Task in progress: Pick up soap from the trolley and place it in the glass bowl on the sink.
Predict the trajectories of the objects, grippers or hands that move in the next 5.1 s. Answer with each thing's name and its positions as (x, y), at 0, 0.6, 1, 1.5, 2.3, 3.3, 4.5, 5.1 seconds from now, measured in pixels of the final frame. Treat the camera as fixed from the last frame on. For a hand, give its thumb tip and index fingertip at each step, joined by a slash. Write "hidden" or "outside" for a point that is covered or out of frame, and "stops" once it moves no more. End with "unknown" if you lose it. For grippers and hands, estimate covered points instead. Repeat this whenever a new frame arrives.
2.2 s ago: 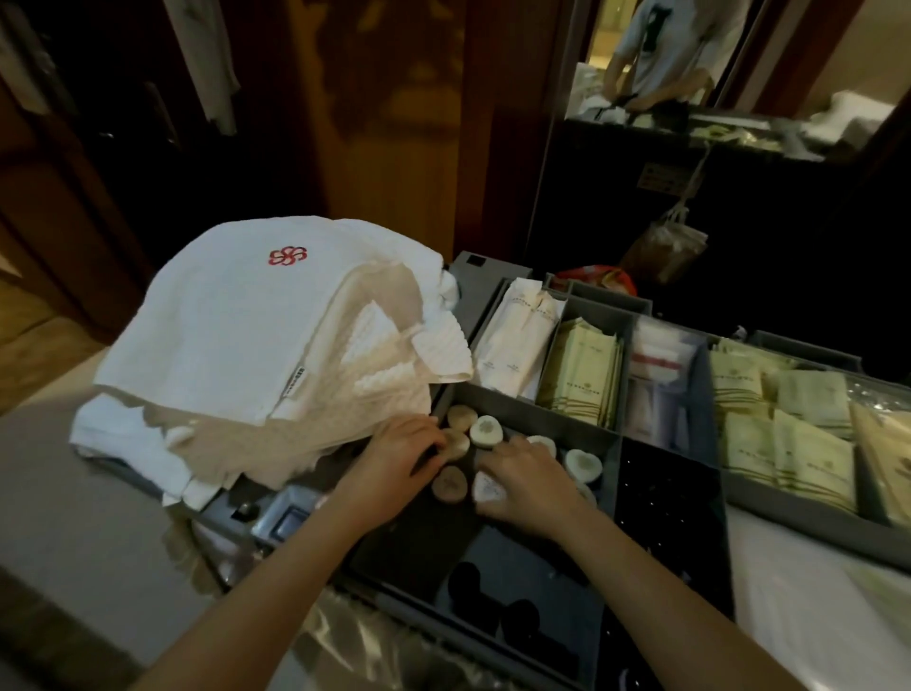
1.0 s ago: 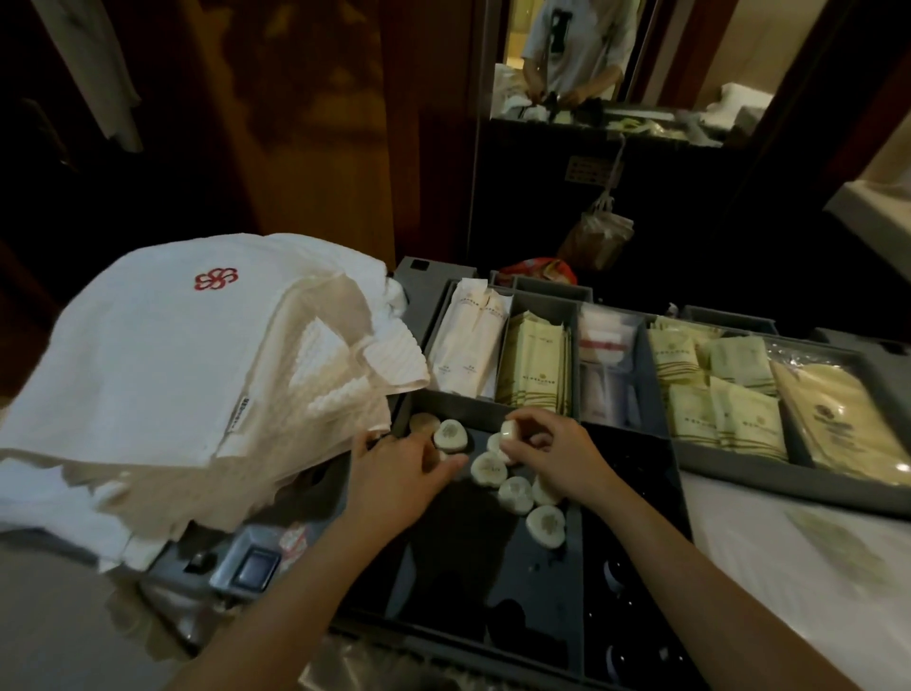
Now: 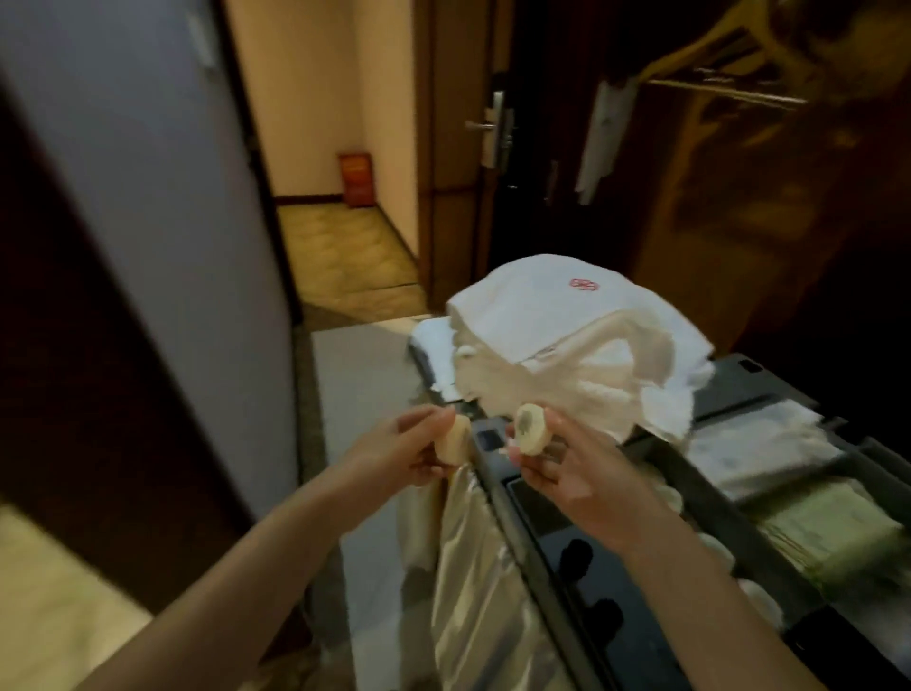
small round beige soap: (453, 440) outside outside outside hidden hidden hidden hidden
small round white soap: (531, 427) (92, 473) outside outside hidden hidden hidden hidden
left hand: (458, 411)/(468, 424) outside outside outside unknown
right hand: (541, 413)/(522, 408) (76, 469)/(62, 461) outside outside unknown

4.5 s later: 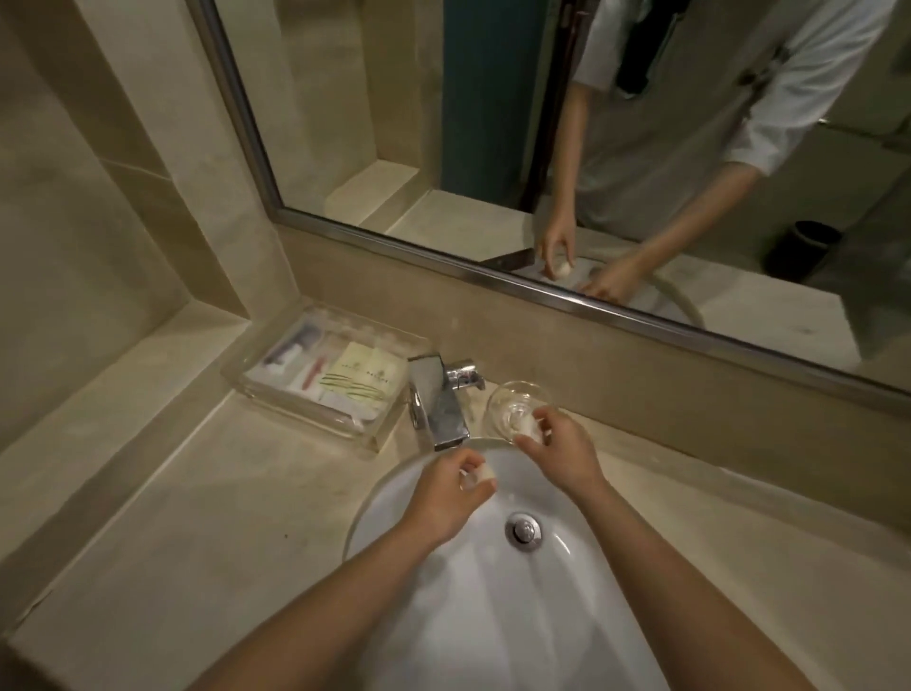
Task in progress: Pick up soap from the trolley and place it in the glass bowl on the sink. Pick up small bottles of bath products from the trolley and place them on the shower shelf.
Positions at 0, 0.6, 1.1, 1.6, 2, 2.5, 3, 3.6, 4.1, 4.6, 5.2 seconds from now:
small round beige soap: (481, 474) (513, 463) (513, 419) (516, 423) (516, 413) (510, 417) (510, 417) hidden hidden hidden hidden
left hand: (497, 481)/(487, 466) (528, 470)/(521, 451) (522, 428)/(515, 404) (521, 428)/(515, 403) (522, 420)/(514, 391) (488, 497)/(486, 505) outside unknown
right hand: (516, 438)/(529, 419) (520, 422)/(528, 395) (531, 430)/(530, 401) (534, 429)/(535, 407) (536, 428)/(539, 401) (512, 455)/(504, 458) outside unknown

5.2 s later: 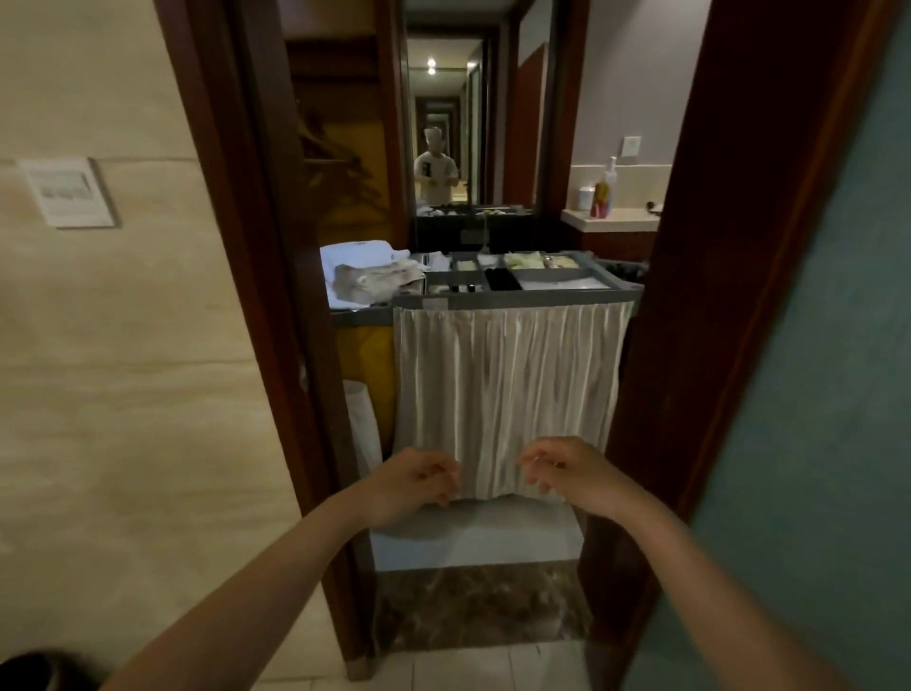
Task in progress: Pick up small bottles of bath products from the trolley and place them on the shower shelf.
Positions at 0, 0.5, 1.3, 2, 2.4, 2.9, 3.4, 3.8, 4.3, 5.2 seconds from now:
small dark bottle with beige label: hidden hidden hidden hidden (449, 286) (460, 268) (451, 262) (431, 260) (418, 260) (410, 301)
small dark bottle with pale blue label: hidden hidden hidden hidden hidden hidden (482, 251) (457, 250) (434, 254) (403, 281)
left hand: (453, 478)/(460, 486) (470, 345)/(477, 347) (471, 275)/(474, 276) (467, 287)/(464, 285) (455, 284)/(456, 282) (452, 258)/(456, 259) (444, 251)/(451, 252) (424, 248)/(431, 248) (411, 250)/(414, 249) (394, 287)/(390, 289)
right hand: (527, 462)/(512, 467) (522, 356)/(514, 361) (503, 284)/(499, 284) (505, 273)/(501, 272) (501, 274)/(498, 273) (488, 278)/(487, 275) (484, 240)/(483, 244) (458, 239)/(450, 240) (420, 244)/(419, 247) (386, 277)/(393, 277)

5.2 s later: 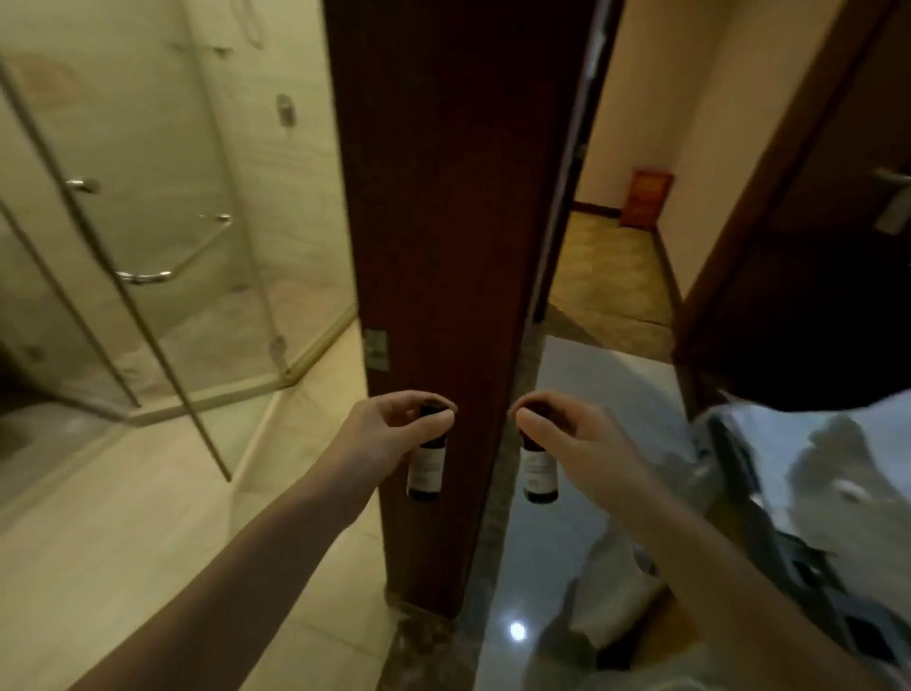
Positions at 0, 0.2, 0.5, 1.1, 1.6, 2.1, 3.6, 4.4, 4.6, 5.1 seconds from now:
small dark bottle with beige label: (427, 459) (279, 419) (92, 388) outside outside outside (141, 120) (183, 81) (186, 75) (194, 37)
small dark bottle with pale blue label: (538, 460) (390, 401) (211, 363) outside outside outside (163, 122) (204, 79) (205, 71) (212, 37)
left hand: (453, 414)/(458, 409) (296, 378)/(301, 372) (94, 340)/(101, 337) outside outside outside (138, 102)/(140, 104) (182, 71)/(183, 69) (186, 66)/(185, 63) (193, 28)/(193, 26)
right hand: (517, 408)/(507, 417) (361, 361)/(354, 365) (168, 323)/(166, 328) outside outside outside (149, 103)/(155, 107) (200, 68)/(201, 68) (202, 61)/(202, 62) (210, 28)/(210, 29)

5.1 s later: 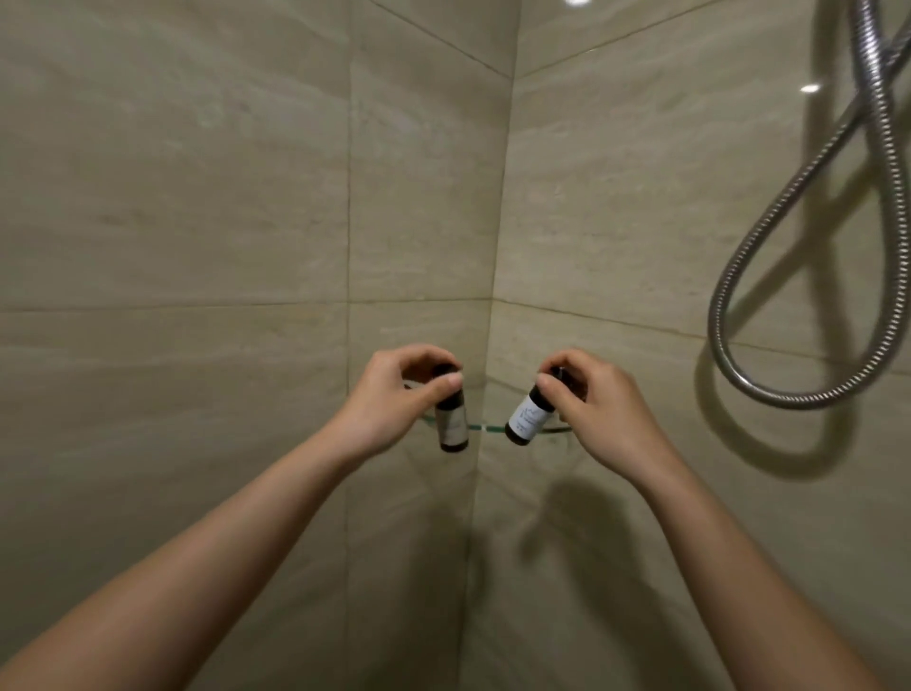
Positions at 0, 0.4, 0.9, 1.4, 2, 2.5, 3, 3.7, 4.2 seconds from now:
small dark bottle with beige label: (450, 412) (471, 367) (475, 377) (480, 372) hidden hidden hidden hidden hidden
small dark bottle with pale blue label: (534, 410) (513, 371) (505, 381) (509, 381) hidden hidden hidden hidden hidden
left hand: (458, 377)/(462, 367) (484, 336)/(484, 329) (488, 349)/(488, 337) (463, 344)/(455, 322) outside unknown
right hand: (537, 376)/(537, 381) (504, 336)/(505, 341) (493, 347)/(491, 347) (483, 350)/(483, 322) (52, 557)/(54, 535) unknown

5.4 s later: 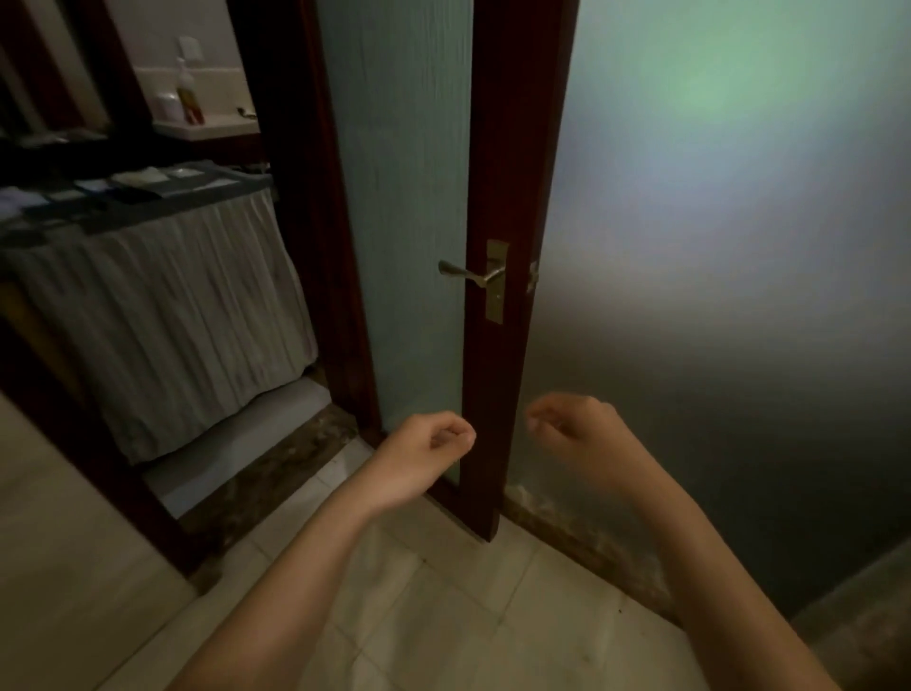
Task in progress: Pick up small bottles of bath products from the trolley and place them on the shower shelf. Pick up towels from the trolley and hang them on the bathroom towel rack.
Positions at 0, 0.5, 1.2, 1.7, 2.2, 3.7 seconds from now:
left hand: (476, 432)/(487, 438) (392, 329)/(398, 333) (227, 234)/(236, 239) (161, 193)/(168, 198) (74, 196)/(81, 193) outside
right hand: (528, 417)/(517, 414) (431, 311)/(423, 318) (262, 220)/(255, 221) (197, 190)/(193, 194) (117, 183)/(114, 186) outside

